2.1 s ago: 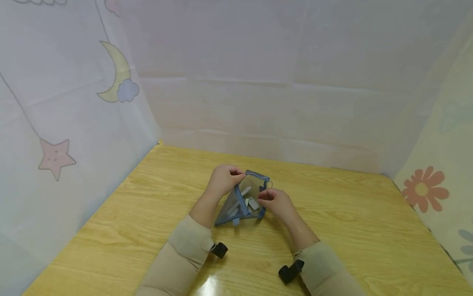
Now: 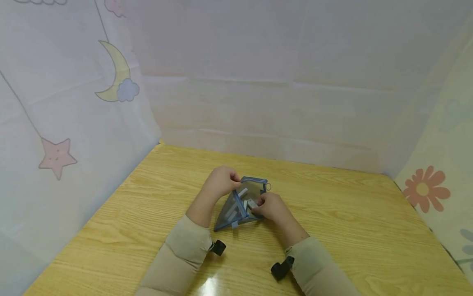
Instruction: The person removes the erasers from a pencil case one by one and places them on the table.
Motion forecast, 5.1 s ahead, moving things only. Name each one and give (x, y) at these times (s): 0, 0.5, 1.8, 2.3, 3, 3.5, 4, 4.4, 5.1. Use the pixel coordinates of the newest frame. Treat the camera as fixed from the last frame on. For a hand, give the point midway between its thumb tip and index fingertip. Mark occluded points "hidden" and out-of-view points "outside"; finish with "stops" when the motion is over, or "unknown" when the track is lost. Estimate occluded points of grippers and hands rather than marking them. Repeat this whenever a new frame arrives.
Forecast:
pale lavender eraser: hidden (252, 204) (283, 190) (288, 194) (286, 200) stops

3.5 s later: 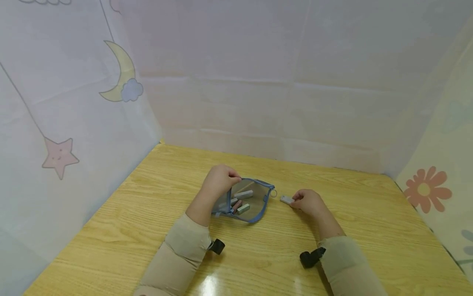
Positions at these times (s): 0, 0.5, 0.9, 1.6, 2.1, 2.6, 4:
right hand: (297, 203) (297, 203) (298, 200) (293, 196) (287, 192) (278, 193) (253, 205)

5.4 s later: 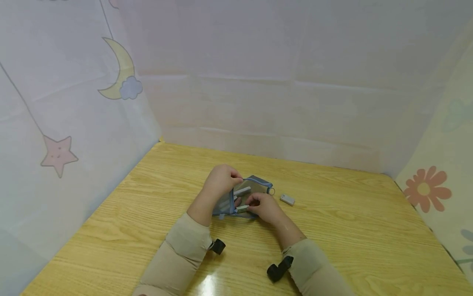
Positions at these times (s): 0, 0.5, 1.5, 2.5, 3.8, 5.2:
green eraser: hidden (244, 207) (271, 194) (302, 198) (300, 203) (301, 204)

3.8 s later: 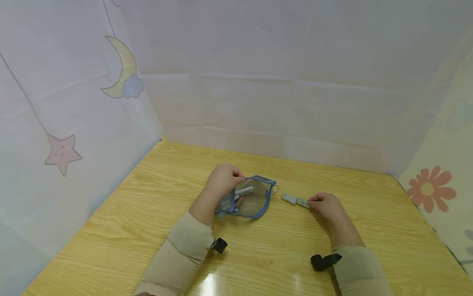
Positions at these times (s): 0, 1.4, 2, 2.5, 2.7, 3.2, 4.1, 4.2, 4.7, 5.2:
right hand: (314, 204) (311, 197) (294, 195) (278, 197) (272, 198) (257, 201) (248, 202) stops

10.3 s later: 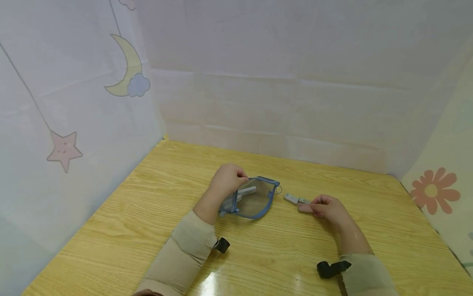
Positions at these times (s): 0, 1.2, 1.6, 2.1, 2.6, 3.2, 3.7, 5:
right hand: (316, 206) (319, 205) (320, 202) (316, 197) (297, 194) (275, 195) (262, 194) (257, 191)

